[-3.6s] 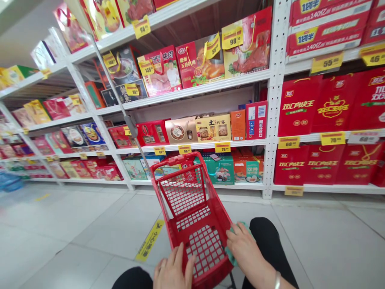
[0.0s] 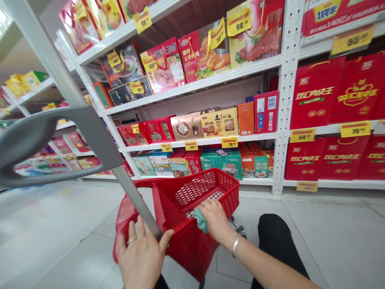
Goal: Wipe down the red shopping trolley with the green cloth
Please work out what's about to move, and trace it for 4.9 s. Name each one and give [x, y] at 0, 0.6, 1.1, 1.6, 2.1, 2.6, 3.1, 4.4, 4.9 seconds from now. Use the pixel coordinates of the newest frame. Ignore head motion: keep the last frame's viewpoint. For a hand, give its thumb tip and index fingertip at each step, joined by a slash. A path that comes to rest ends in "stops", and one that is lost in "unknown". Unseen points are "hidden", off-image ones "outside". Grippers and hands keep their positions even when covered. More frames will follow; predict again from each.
red shopping trolley: [183, 217] [185, 212] [187, 207] [191, 202] [200, 204] [205, 202] [201, 200] [214, 197] [214, 193]
green cloth: [200, 219] [212, 203] [222, 215] [226, 226] [233, 202] [233, 195] [230, 200] hidden hidden
left hand: [166, 231]/[147, 221] [160, 219]/[159, 204] [165, 218]/[161, 196] [140, 209]/[147, 200] [184, 220]/[177, 206] [215, 235]/[200, 207] [201, 230]/[192, 206] [217, 215]/[212, 203] [182, 224]/[179, 216]
right hand: [202, 214]/[196, 211] [214, 202]/[207, 200] [219, 212]/[210, 207] [225, 219]/[213, 212] [239, 199]/[226, 192] [232, 188]/[224, 178] [233, 203]/[220, 192] unknown

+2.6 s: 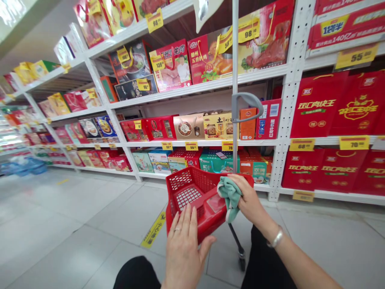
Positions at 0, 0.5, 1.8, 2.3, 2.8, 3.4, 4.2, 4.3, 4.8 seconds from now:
red shopping trolley: [202, 201] [198, 199] [211, 197] [210, 194] [214, 197] [211, 200] [219, 196] [219, 196] [213, 198]
green cloth: [229, 197] [226, 201] hidden hidden [194, 236] [224, 208] [239, 201] [235, 214] [207, 263]
left hand: [209, 234]/[196, 206] [196, 228]/[189, 204] [212, 215]/[208, 203] [176, 222]/[174, 214] [172, 227]/[170, 218] [191, 235]/[186, 221] [186, 211]/[182, 207] [186, 212]/[181, 207] [168, 222]/[167, 216]
right hand: [230, 190]/[222, 179] [229, 205]/[217, 193] unknown

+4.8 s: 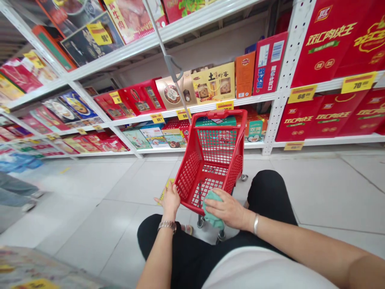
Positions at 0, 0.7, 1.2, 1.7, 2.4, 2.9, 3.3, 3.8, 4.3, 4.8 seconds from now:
red shopping trolley: [212, 161] [205, 158] [193, 161] [192, 165] [195, 169] [204, 168] [203, 169] [210, 167] [209, 165] [193, 161]
green cloth: [212, 209] [230, 182] [232, 180] [228, 183] [229, 166] [162, 190] [234, 167] [217, 174] [202, 176] [219, 160]
left hand: [173, 186]/[171, 182] [195, 191]/[187, 181] [207, 202]/[208, 185] [194, 186]/[193, 173] [155, 172]/[151, 177] [151, 178]/[153, 184] [159, 178]/[158, 183] [151, 173]/[161, 164] [157, 161]/[163, 158] [192, 170]/[189, 162]
right hand: [214, 212]/[204, 213] [233, 184]/[223, 179] [234, 182]/[224, 179] [230, 183]/[222, 179] [230, 166]/[224, 163] [166, 186]/[155, 180] [241, 169]/[230, 163] [218, 176]/[211, 168] [204, 177]/[197, 172] [218, 160]/[213, 156]

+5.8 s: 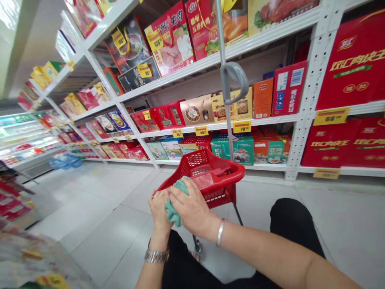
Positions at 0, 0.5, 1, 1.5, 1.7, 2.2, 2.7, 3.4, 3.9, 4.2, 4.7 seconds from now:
red shopping trolley: [206, 178] [199, 184] [204, 172] [205, 171] [206, 172] [204, 176] [196, 187] [206, 181] [218, 185] [213, 187] [208, 186]
green cloth: [174, 205] [236, 168] [214, 193] [217, 196] [224, 184] [238, 151] [228, 187] [238, 192] [219, 194] [259, 183] [244, 197]
left hand: [171, 195]/[176, 192] [177, 193]/[182, 193] [204, 196]/[202, 185] [214, 196]/[200, 175] [216, 201]/[205, 178] [210, 203]/[209, 189] [158, 194]/[165, 188] [190, 198]/[194, 184] [173, 187]/[180, 180] [157, 184]/[164, 179] [202, 189]/[200, 182]
right hand: [174, 204]/[168, 198] [240, 170]/[231, 163] [216, 200]/[205, 191] [220, 199]/[209, 189] [226, 188]/[216, 179] [238, 150]/[238, 155] [226, 186]/[222, 188] [236, 194]/[230, 184] [223, 196]/[213, 186] [265, 184]/[256, 177] [251, 199]/[240, 190]

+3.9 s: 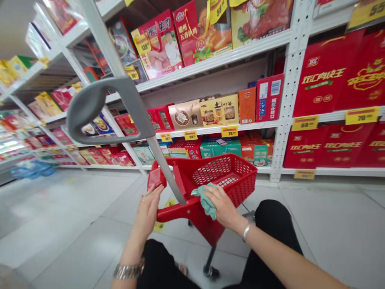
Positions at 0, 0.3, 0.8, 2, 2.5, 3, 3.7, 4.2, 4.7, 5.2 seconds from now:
red shopping trolley: [205, 191] [200, 193] [195, 192] [184, 186] [188, 185] [194, 189] [196, 200] [188, 192] [190, 185] [194, 191]
green cloth: [206, 200] [245, 186] [231, 201] [212, 215] [207, 218] [210, 235] [210, 175] [199, 192] [193, 199] [239, 155]
left hand: [157, 195]/[165, 188] [140, 193]/[148, 187] [188, 195]/[187, 188] [174, 187]/[171, 183] [187, 197]/[185, 197] [192, 216]/[187, 204] [177, 229]/[171, 213] [164, 208]/[155, 199] [171, 214]/[167, 204] [155, 214]/[157, 206]
right hand: [209, 202]/[200, 192] [251, 188]/[242, 181] [237, 203]/[227, 195] [219, 213]/[208, 208] [214, 218]/[202, 215] [213, 233]/[201, 229] [210, 175]/[205, 176] [197, 193]/[198, 195] [192, 201]/[190, 200] [235, 155]/[232, 157]

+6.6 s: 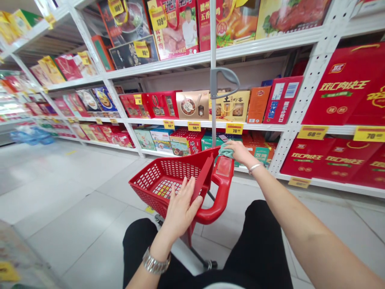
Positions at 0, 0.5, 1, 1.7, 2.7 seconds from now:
red shopping trolley: [180, 183] [180, 183] [173, 188] [175, 191] [189, 174]
green cloth: [226, 151] [216, 197] [220, 154] [219, 170] [214, 203]
left hand: [197, 197]/[195, 179] [187, 198]/[189, 179] [188, 206]/[191, 187] [147, 188]/[155, 177] [176, 178]/[179, 164]
right hand: [223, 152]/[221, 152] [222, 202]/[211, 190] [220, 156]/[214, 154] [224, 172]/[213, 171] [215, 204]/[206, 193]

